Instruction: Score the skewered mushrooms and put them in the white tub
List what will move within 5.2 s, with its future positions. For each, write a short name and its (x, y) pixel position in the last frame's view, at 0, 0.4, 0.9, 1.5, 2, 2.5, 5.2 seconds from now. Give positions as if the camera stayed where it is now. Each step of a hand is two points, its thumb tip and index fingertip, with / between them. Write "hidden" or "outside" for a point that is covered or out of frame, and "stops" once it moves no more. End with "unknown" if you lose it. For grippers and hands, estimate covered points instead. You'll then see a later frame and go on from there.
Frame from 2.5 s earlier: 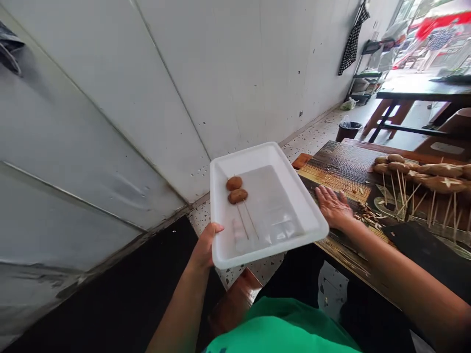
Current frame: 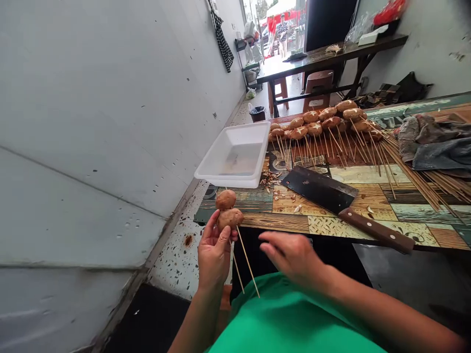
double skewer with two mushrooms: (228, 211) (271, 201) (327, 191) (322, 198) (322, 197) (323, 198) (334, 206)
cleaver with wooden handle: (324, 192) (322, 190) (348, 211) (400, 251) (397, 247) (395, 244) (450, 267)
left hand: (231, 227)/(219, 210) (275, 217)/(265, 198) (331, 207)/(321, 189) (328, 213)/(328, 203) (327, 212)/(327, 203) (326, 212)/(329, 203) (342, 214)/(330, 212)
right hand: (263, 247)/(255, 240) (349, 219)/(340, 200) unknown

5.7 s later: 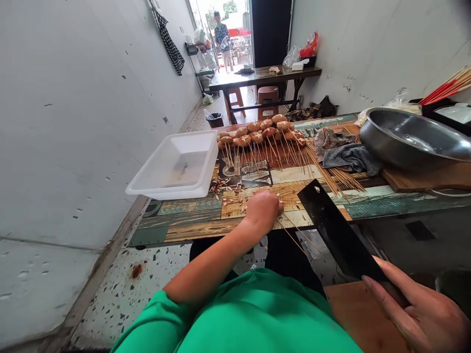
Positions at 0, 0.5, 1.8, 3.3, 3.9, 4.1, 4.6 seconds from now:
double skewer with two mushrooms: (277, 204) (269, 204) (266, 201) (269, 204) (267, 206) stops
cleaver with wooden handle: hidden hidden (314, 228) (303, 206) (295, 205) (295, 205) (286, 196)
left hand: (275, 202)/(271, 207) (251, 193)/(249, 196) (271, 217)/(272, 211) (262, 202)/(266, 197) stops

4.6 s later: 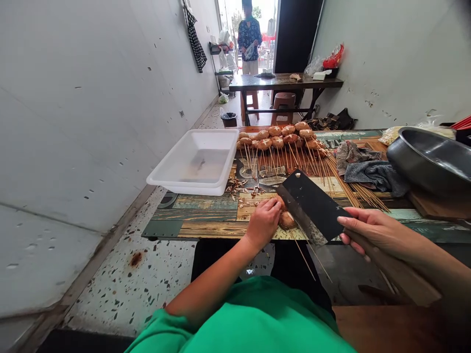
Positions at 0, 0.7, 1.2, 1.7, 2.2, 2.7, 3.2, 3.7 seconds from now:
cleaver with wooden handle: (313, 208) (300, 228) (298, 230) (294, 232) (293, 234) (294, 237) (293, 237) (290, 231)
left hand: (281, 209)/(284, 205) (281, 217)/(283, 216) (274, 219)/(281, 216) (277, 217)/(286, 211) stops
right hand: (333, 223)/(342, 227) (363, 286)/(328, 250) (357, 289)/(321, 253) (350, 292)/(316, 255) (319, 288)/(309, 258) (320, 287)/(308, 259) (313, 288)/(306, 258) (311, 269)/(300, 245)

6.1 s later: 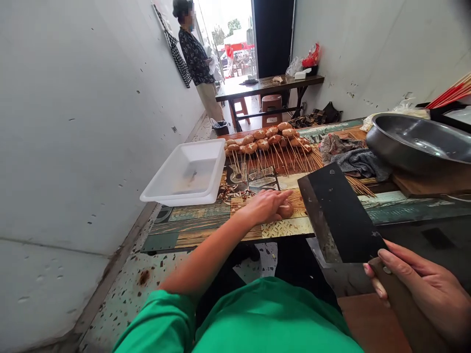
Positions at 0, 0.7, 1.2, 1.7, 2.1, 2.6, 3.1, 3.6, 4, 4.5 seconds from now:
cleaver with wooden handle: (339, 216) (326, 233) (327, 235) (319, 223) (300, 233) (299, 241) (291, 234) (339, 212) (345, 219) (331, 225)
left hand: (279, 218)/(292, 193) (279, 216)/(281, 205) (280, 215)/(281, 205) (281, 215)/(281, 205) (279, 219)/(280, 212) (276, 222)/(278, 217) (276, 221)/(277, 219) (287, 214)/(284, 210) (282, 199)/(282, 202) (263, 201)/(262, 199)
right hand: (377, 245)/(366, 256) (363, 247)/(358, 265) (361, 249)/(363, 268) (353, 239)/(355, 256) (339, 288)/(324, 260) (339, 290)/(320, 265) (325, 278)/(307, 254) (366, 262)/(354, 236) (374, 270)/(362, 245) unknown

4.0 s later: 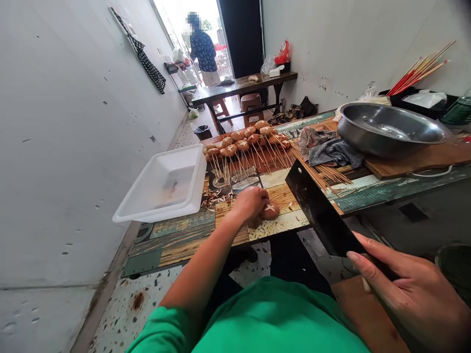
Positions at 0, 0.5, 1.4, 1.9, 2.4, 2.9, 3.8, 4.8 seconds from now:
double skewer with two mushrooms: (263, 215) (259, 216) (251, 220) (251, 221) (262, 215) (263, 215) (260, 218) (255, 223)
cleaver with wooden handle: (322, 211) (310, 219) (289, 232) (281, 224) (265, 240) (264, 249) (278, 223) (294, 231)
left hand: (265, 198)/(266, 201) (245, 203)/(245, 201) (250, 223)/(251, 213) (251, 222)/(251, 214) (249, 226)/(252, 222) (248, 229)/(252, 223) (255, 225)/(253, 219) (256, 228)/(253, 222)

